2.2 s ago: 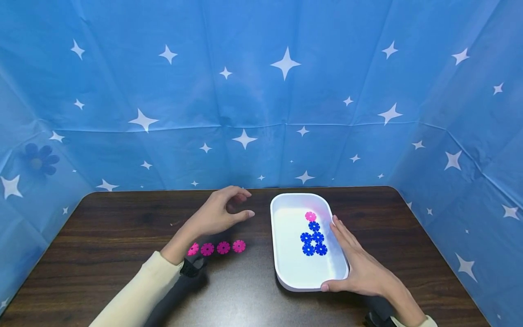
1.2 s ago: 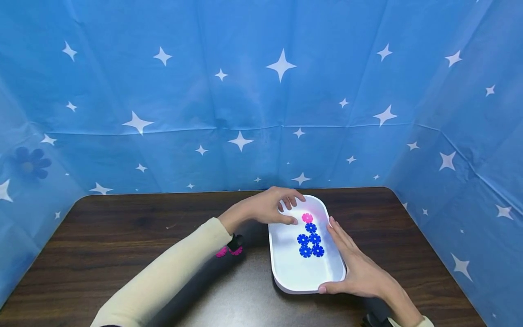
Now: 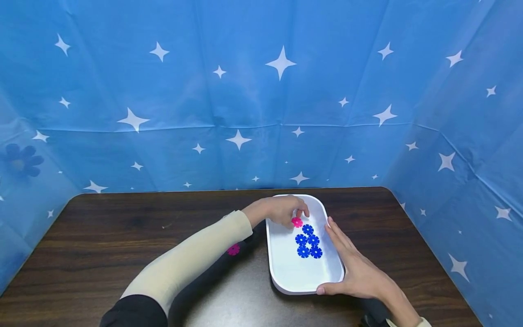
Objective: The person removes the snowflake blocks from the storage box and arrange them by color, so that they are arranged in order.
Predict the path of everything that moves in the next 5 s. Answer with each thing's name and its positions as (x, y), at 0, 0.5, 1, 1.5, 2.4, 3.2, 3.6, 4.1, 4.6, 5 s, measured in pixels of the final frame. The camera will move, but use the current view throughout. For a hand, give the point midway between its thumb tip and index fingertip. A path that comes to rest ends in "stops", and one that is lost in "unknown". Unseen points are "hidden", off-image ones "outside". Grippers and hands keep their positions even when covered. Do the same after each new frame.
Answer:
pink snowflake block: (297, 222) (296, 226) (297, 226) (293, 226) (268, 215) (210, 229) (183, 239) (165, 255) stops
left hand: (293, 219) (289, 223) (289, 222) (286, 218) (259, 210) (204, 223) (179, 232) (162, 245) (161, 240) (188, 226)

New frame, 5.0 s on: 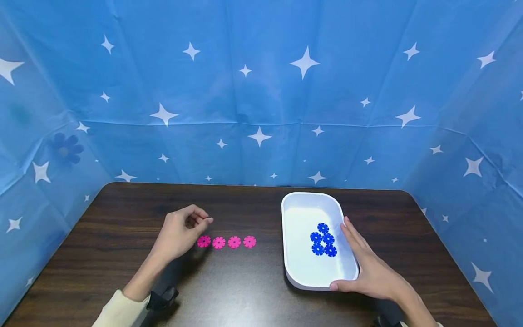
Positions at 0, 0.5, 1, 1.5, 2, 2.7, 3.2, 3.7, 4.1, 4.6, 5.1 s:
blue snowflake block: (331, 251) (331, 251) (331, 251) (331, 251) (331, 251) (331, 252) (332, 254) (334, 258) (334, 253) (325, 243) (299, 231)
left hand: (208, 217) (253, 212) (285, 216) (309, 226) (321, 241) (320, 246) (320, 247) (322, 247) (323, 242) (313, 234) (288, 223)

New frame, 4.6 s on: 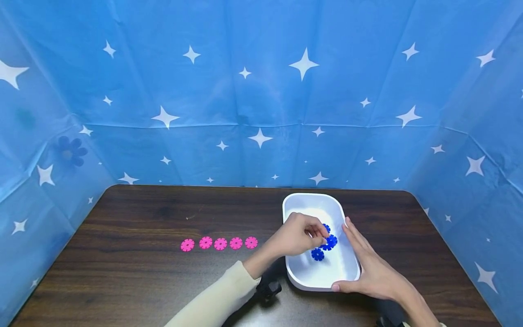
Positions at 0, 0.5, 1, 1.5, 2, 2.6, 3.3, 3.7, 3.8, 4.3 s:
blue snowflake block: (326, 243) (300, 231) (272, 236) (254, 254) (251, 259) stops
left hand: (315, 234) (289, 223) (263, 228) (247, 244) (242, 248) (262, 231) (294, 223) (309, 231) (313, 234) (316, 247)

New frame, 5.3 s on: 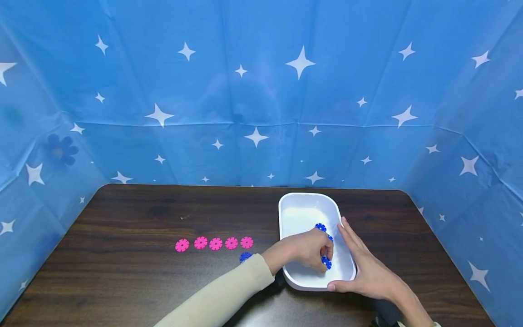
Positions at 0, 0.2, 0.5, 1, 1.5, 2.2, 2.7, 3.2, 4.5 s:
blue snowflake block: (326, 263) (327, 263) (326, 266) (325, 268) (320, 263) (305, 251) (277, 242) (245, 243) (230, 261)
left hand: (316, 259) (317, 258) (318, 256) (313, 255) (306, 251) (291, 243) (266, 235) (237, 236) (229, 236)

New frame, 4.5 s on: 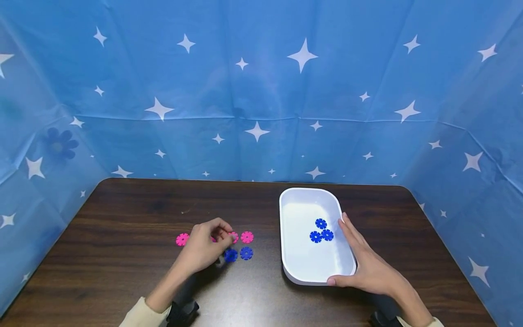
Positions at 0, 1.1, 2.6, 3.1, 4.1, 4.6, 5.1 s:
blue snowflake block: (315, 237) (315, 237) (325, 252) (326, 256) (320, 250) (300, 237) (261, 229)
left hand: (230, 231) (300, 220) (314, 248) (316, 250) (308, 240) (288, 229) (253, 224)

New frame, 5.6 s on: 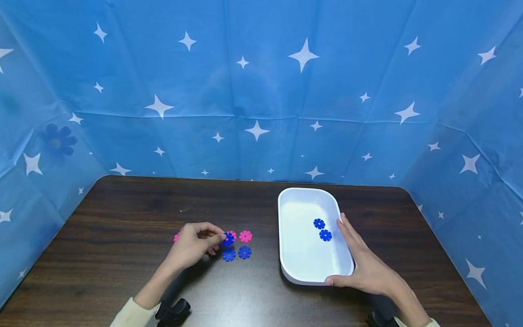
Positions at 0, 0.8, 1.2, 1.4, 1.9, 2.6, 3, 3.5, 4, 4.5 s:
blue snowflake block: (227, 239) (211, 254) stops
blue snowflake block: (325, 235) (325, 235) (325, 235) (325, 235) (325, 235) (325, 235) (325, 235) (325, 235) (326, 245) (325, 249)
left hand: (221, 231) (205, 243) (218, 228) (232, 220) (261, 208) (298, 214) (312, 225) (317, 233) (315, 242) (313, 243)

